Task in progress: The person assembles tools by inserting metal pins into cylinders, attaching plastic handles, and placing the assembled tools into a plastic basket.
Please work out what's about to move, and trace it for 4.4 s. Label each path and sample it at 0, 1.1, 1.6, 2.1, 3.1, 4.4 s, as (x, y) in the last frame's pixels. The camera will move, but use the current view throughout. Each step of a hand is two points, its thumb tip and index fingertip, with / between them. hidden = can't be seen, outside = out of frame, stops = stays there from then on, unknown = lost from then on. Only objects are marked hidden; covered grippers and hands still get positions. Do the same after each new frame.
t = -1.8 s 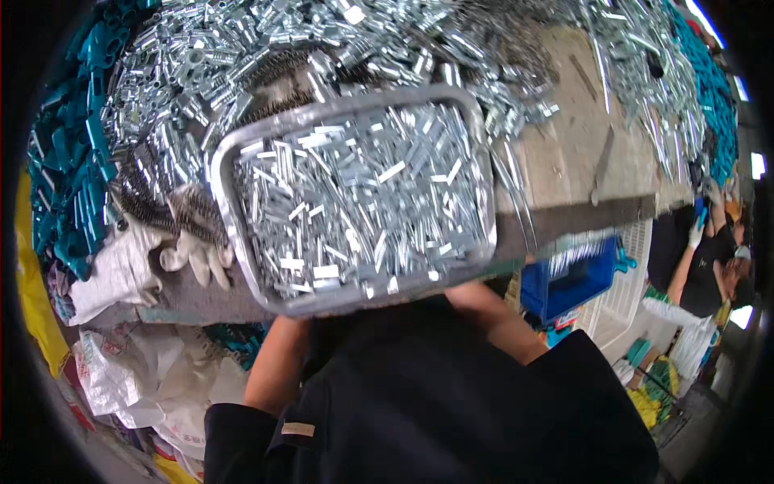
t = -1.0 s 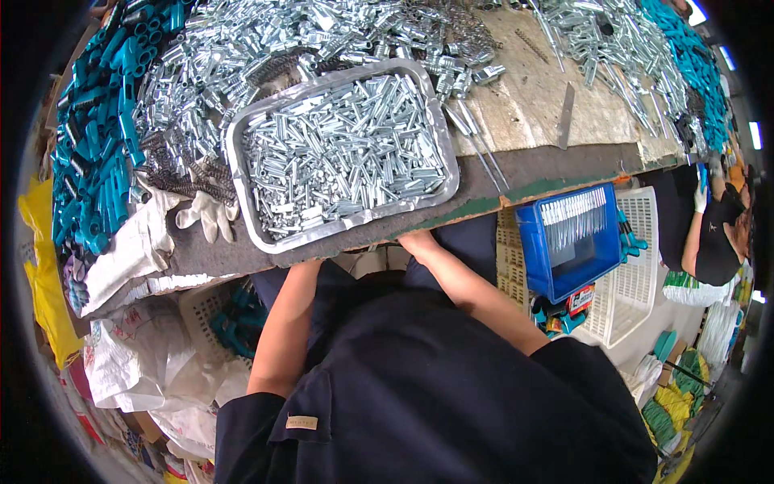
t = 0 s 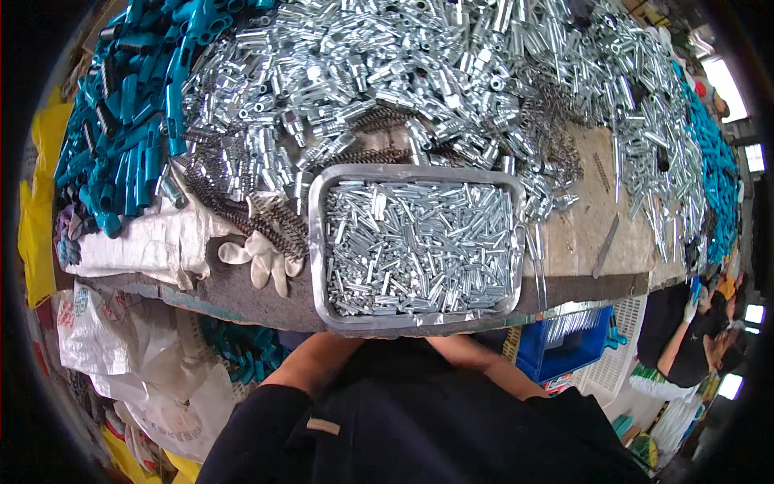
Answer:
teal-handled tool with metal tip: hidden (397, 344) (356, 337) (200, 432) (273, 318) hidden
left hand: (406, 311)/(412, 289) (397, 368)/(389, 352) (330, 384)/(335, 380) (190, 427)/(204, 419) (283, 308)/(271, 305) (271, 334)/(274, 342)
right hand: (393, 318)/(394, 301) (449, 309)/(436, 307) (394, 268)/(383, 277) (392, 292)/(380, 300) (240, 325)/(234, 320) (255, 331)/(248, 325)

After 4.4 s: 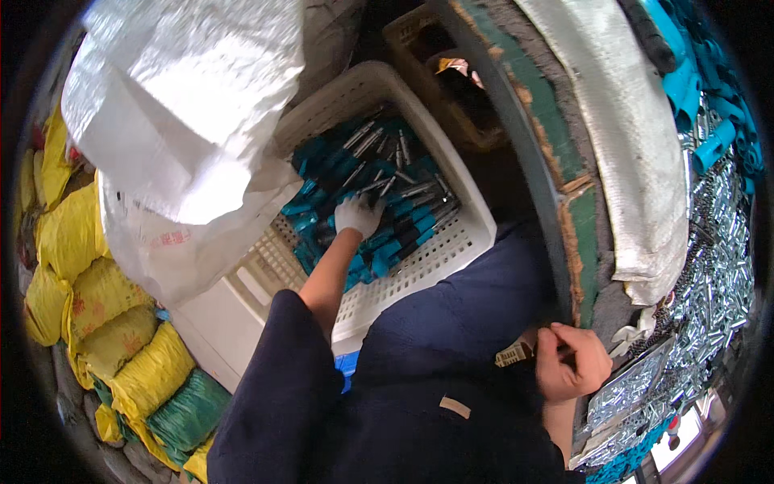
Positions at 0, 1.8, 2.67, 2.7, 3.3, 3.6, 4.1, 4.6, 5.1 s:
teal-handled tool with metal tip: hidden hidden (392, 188) (397, 197) (370, 164) hidden hidden hidden hidden
left hand: (380, 201)/(364, 202) (326, 204)/(317, 189) (405, 201)/(408, 189) (407, 208)/(409, 196) (388, 160)/(393, 150) (413, 157)/(413, 151) (409, 115)/(403, 98) (387, 120)/(373, 104) (308, 191)/(293, 188)
right hand: (541, 328)/(556, 328) (557, 338)/(571, 331) (528, 351)/(560, 340) (526, 352)/(560, 341) (517, 364)/(556, 346) (515, 375)/(555, 352) (516, 379)/(558, 357) (512, 372)/(552, 349) (519, 353)/(553, 338)

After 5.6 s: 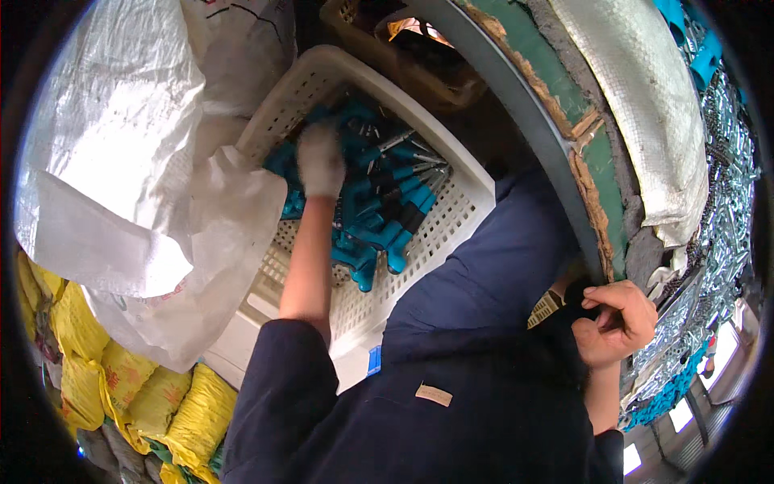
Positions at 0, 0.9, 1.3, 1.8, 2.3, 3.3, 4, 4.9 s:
left hand: (328, 147)/(325, 126) (342, 164)/(313, 155) (391, 199)/(370, 176) (347, 188)/(328, 170) (382, 217)/(371, 216) (370, 207)/(357, 190) (382, 209)/(367, 197) (342, 184)/(332, 152)
right hand: (561, 313)/(591, 293) (551, 327)/(588, 291) (546, 319)/(584, 296) (547, 318)/(585, 294) (548, 318)/(587, 293) (544, 331)/(583, 293) stops

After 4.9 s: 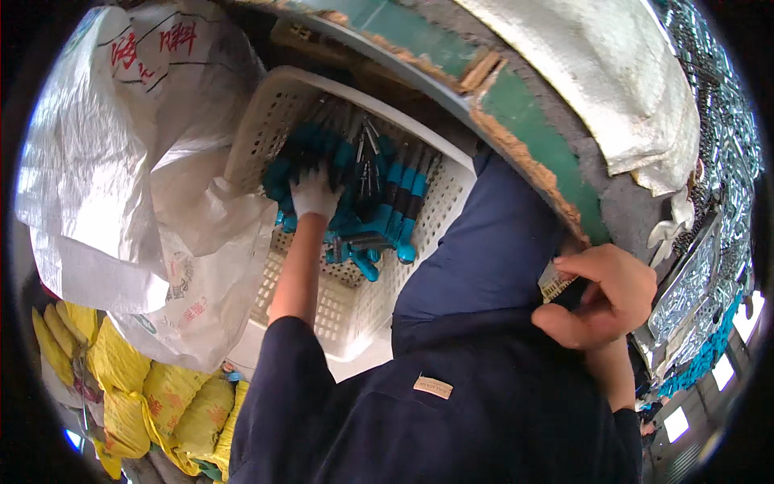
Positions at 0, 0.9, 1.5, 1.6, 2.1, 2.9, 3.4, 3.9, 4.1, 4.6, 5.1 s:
left hand: (336, 187)/(321, 159) (336, 218)/(341, 205) (349, 232)/(362, 227) (350, 234)/(366, 223) (341, 216)/(348, 210) (334, 185)/(314, 188) (438, 166)/(423, 165) (365, 218)/(358, 208) (330, 214)/(325, 203) (328, 234)/(307, 218) (326, 223)/(310, 214)
right hand: (522, 312)/(564, 261) (594, 296)/(604, 257) (587, 305)/(597, 262) (583, 304)/(593, 259) (551, 311)/(585, 256) (530, 313)/(574, 265) (529, 306)/(570, 261) (565, 294)/(583, 255) (561, 299)/(583, 247) (590, 307)/(605, 243) (598, 314)/(612, 249)

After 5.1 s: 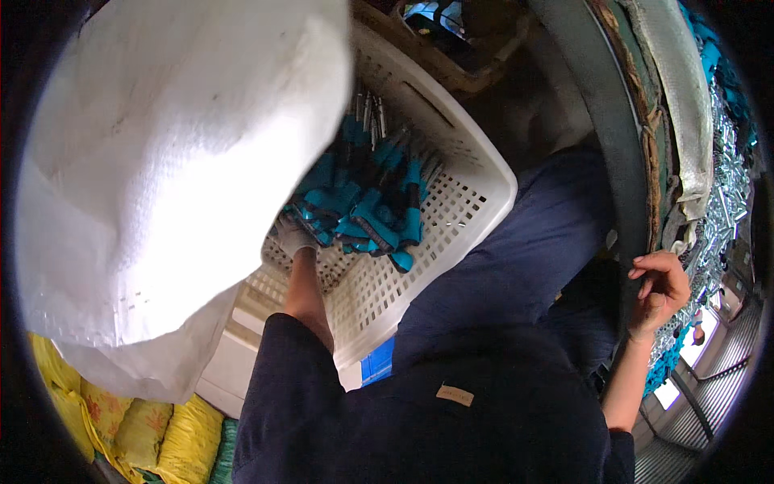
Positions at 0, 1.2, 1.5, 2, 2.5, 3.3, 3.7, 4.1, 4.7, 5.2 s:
pair of teal-handled tools: hidden (362, 371) (487, 278) (411, 203) (368, 191) (392, 218) hidden hidden hidden hidden
short metal cylinder fitting: hidden hidden hidden hidden hidden hidden hidden hidden (680, 357) (666, 329)
left hand: (298, 220)/(282, 207) (334, 368)/(327, 357) (388, 308)/(359, 256) (374, 233)/(351, 200) (352, 195)/(341, 176) (324, 287)/(318, 279) (580, 313)/(563, 300) (722, 250)/(732, 226) (675, 356)/(681, 361) (663, 341)/(664, 324)
right hand: (659, 302)/(641, 260) (607, 291)/(633, 259) (605, 288)/(628, 256) (614, 278)/(630, 250) (635, 282)/(631, 249) (632, 266)/(635, 251) (641, 306)/(639, 284) (643, 370)/(652, 359) (669, 369)/(672, 357) (692, 268)/(691, 272)

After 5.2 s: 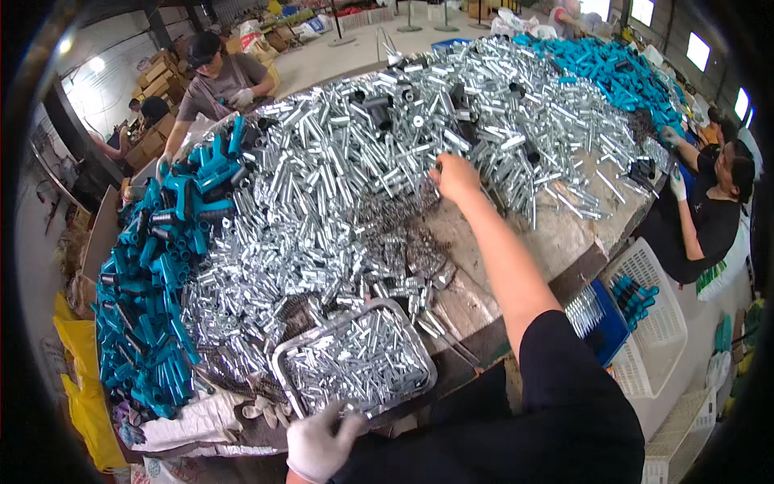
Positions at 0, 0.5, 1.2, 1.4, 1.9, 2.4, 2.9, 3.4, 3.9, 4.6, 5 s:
short metal cylinder fitting: (347, 411) (323, 381) (353, 424) (361, 431) (343, 423) (344, 411) (332, 410) (325, 413) (326, 406) (334, 390) (345, 383)
long metal cylinder: (438, 168) (418, 278) (378, 415) (379, 426) (364, 408) (354, 386) (343, 386) (346, 390) (346, 385) (353, 371) (359, 364)
long metal pin: (444, 338) (444, 338) (444, 338) (444, 338) (447, 339) (420, 380) (374, 372) (370, 360) (359, 367) (358, 365) (362, 358)
left hand: (356, 418)/(344, 411) (319, 396)/(314, 378) (387, 437)/(357, 402) (380, 441)/(362, 417) (348, 424)/(346, 412) (362, 411)/(358, 409) (347, 406)/(346, 404) (337, 406)/(339, 401) (336, 402)/(345, 407) (339, 389)/(347, 392) (347, 384)/(353, 389)
right hand: (433, 171)/(443, 164) (436, 285)/(431, 269) (367, 422)/(382, 418) (381, 420)/(397, 421) (440, 340)/(447, 333) (428, 374)/(427, 366) (379, 375)/(378, 352) (379, 351)/(375, 344) (362, 368)/(359, 357) (370, 353)/(357, 348) (452, 214)/(466, 199)

